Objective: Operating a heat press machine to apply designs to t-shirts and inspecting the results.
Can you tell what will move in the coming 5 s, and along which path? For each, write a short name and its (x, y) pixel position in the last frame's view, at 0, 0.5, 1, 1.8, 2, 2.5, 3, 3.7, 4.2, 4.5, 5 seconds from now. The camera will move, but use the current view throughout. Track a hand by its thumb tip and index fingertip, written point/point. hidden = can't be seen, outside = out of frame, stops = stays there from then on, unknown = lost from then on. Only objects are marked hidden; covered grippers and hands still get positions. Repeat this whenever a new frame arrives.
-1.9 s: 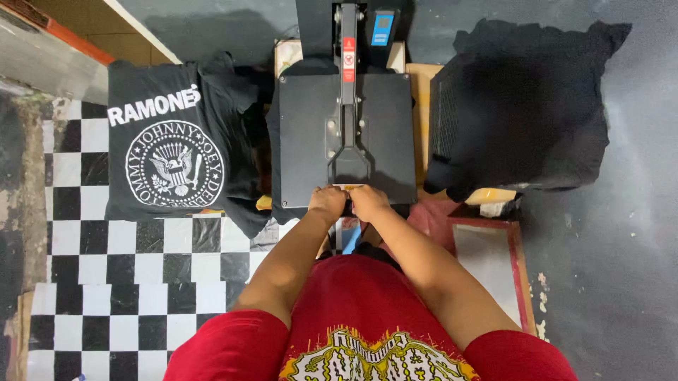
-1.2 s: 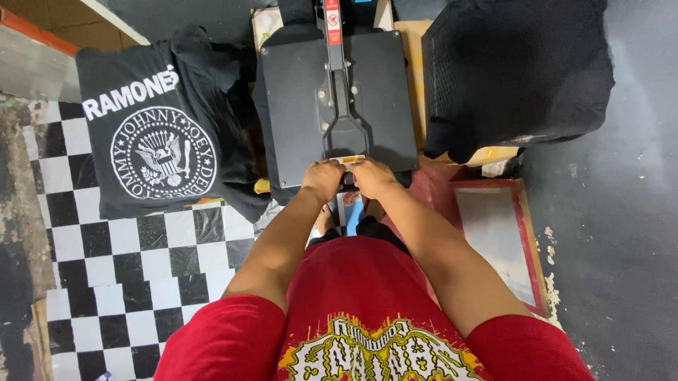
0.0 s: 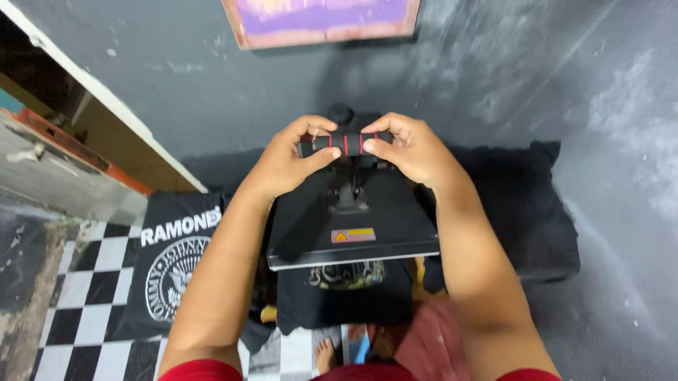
heat press upper plate with lever handle: (351, 210) (355, 193) (349, 207) stops
black Metallica t-shirt: (345, 284) (345, 284) (345, 284) (345, 284) (355, 237) (350, 245) (343, 255) (341, 255) (343, 260) (342, 245) (339, 239)
left hand: (336, 152)/(335, 127) (343, 134)/(349, 109) (353, 255)/(355, 232) (342, 299)/(337, 280) (330, 283)/(323, 266) (287, 280)/(278, 284) (286, 320)/(273, 317) (298, 317)/(282, 297) (289, 322)/(279, 315) (289, 282)/(279, 280) (323, 288)/(323, 267)
right hand: (369, 146)/(367, 131) (374, 127)/(370, 111) (397, 234)/(399, 209) (360, 295)/(363, 275) (359, 281)/(362, 266) (394, 280)/(404, 280) (396, 316)/(407, 312) (380, 316)/(400, 306) (397, 325)/(403, 319) (392, 284)/(398, 280) (360, 282)/(360, 261)

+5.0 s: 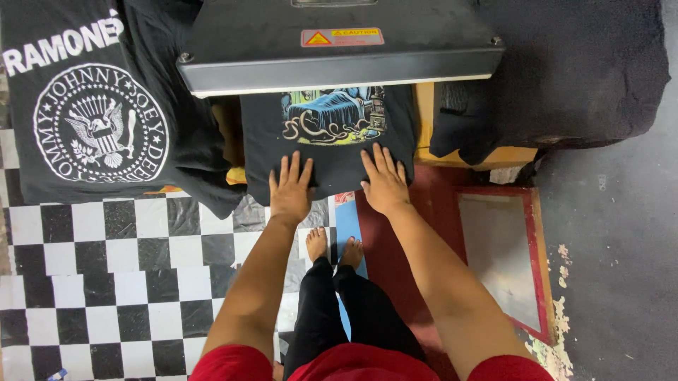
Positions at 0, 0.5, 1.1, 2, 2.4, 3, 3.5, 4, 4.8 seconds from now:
heat press upper plate with lever handle: (339, 36) (339, 36) (339, 36) (339, 36) outside outside (336, 7) (343, 82) (345, 83)
black Metallica t-shirt: (331, 125) (339, 108) (339, 108) (339, 108) (339, 108) (339, 108) hidden hidden hidden
left hand: (311, 189)/(310, 160) (287, 217)/(278, 184) (328, 195)/(324, 160) unknown
right hand: (364, 182)/(363, 151) (390, 204)/(389, 184) (379, 185)/(379, 147) unknown

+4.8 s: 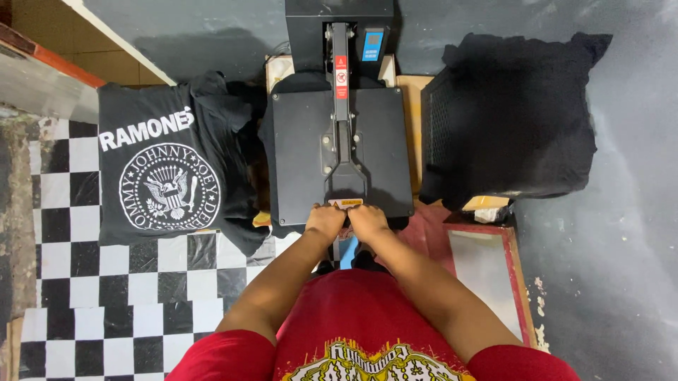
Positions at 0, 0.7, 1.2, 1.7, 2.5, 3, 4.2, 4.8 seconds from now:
left hand: (333, 216)/(337, 222) (335, 219)/(338, 221) (334, 214)/(334, 214) (329, 212)/(331, 212) (333, 216)/(335, 217) (341, 230)/(344, 222) stops

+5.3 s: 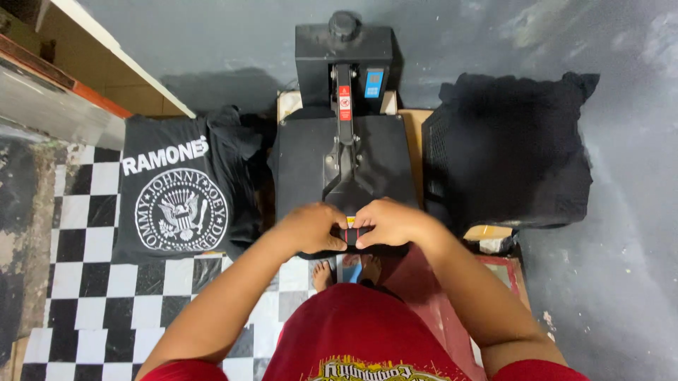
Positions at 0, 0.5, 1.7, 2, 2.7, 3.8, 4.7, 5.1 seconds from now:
heat press upper plate with lever handle: (345, 178) (347, 159) (355, 124) stops
black Metallica t-shirt: hidden hidden (348, 201) (345, 198) (346, 207) (318, 292) (285, 319) (300, 334)
left hand: (345, 247)/(345, 230) (338, 83)/(331, 56) (292, 215)/(278, 208) (279, 216)/(274, 218) (285, 227)/(277, 226) (276, 343)/(264, 324) (223, 307)/(212, 283) (277, 301)/(281, 300)
right hand: (359, 248)/(352, 232) (370, 69)/(368, 49) (401, 214)/(406, 207) (408, 216)/(411, 219) (407, 215)/(420, 212) (370, 276)/(380, 237) (307, 298)/(303, 301) (298, 327)/(300, 320)

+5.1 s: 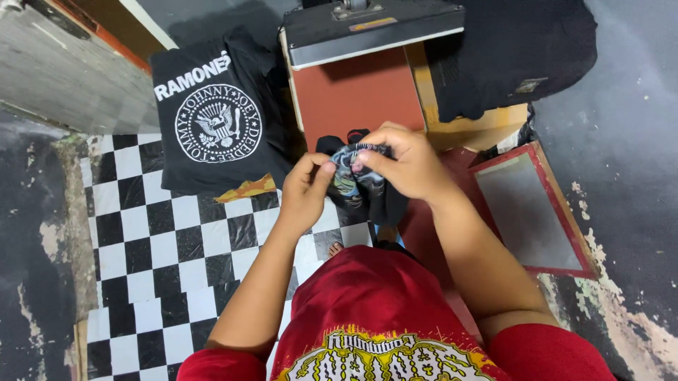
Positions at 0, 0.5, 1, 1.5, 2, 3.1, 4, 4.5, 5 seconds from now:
black Metallica t-shirt: (358, 180) (356, 171) (392, 138) (400, 156) (408, 138) (365, 138) (354, 152) (356, 158) (355, 146)
left hand: (331, 165)/(334, 165) (316, 144)/(323, 147) (348, 124)/(339, 131) (372, 142)/(357, 135) (388, 117)/(388, 104) (332, 121)/(325, 121) (328, 123)/(329, 127) (340, 137)/(332, 129) (332, 144)/(330, 136)
right hand: (357, 158)/(357, 152) (367, 148)/(369, 142) (424, 107)/(425, 106) (429, 119)/(433, 110) (415, 132)/(413, 116) (374, 121)/(377, 104) (358, 120)/(358, 122) (345, 133)/(348, 123) (365, 121)/(356, 109)

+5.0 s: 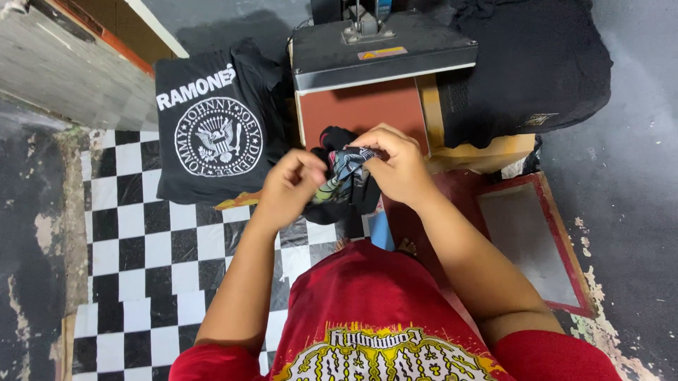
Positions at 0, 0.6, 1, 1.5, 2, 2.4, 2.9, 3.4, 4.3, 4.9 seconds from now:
black Metallica t-shirt: (345, 180) (359, 177) (372, 170) (374, 172) (376, 171) (386, 178) (381, 172) (363, 174) (372, 184) (372, 182)
left hand: (324, 174)/(323, 166) (330, 141)/(334, 137) (367, 141)/(374, 136) (333, 132)/(341, 128) (334, 146)/(329, 136) (334, 148)/(342, 148) (359, 156)/(357, 152) (339, 157)/(324, 155) (362, 171)/(352, 159) (330, 148)/(340, 154)
right hand: (358, 155)/(349, 144) (396, 176)/(390, 162) (383, 168)/(386, 139) (385, 139)/(378, 134) (377, 146)/(370, 142) (385, 143)/(384, 132) (380, 144)/(380, 132) (374, 152)/(377, 138) (383, 162)/(384, 152) (383, 166)/(383, 159)

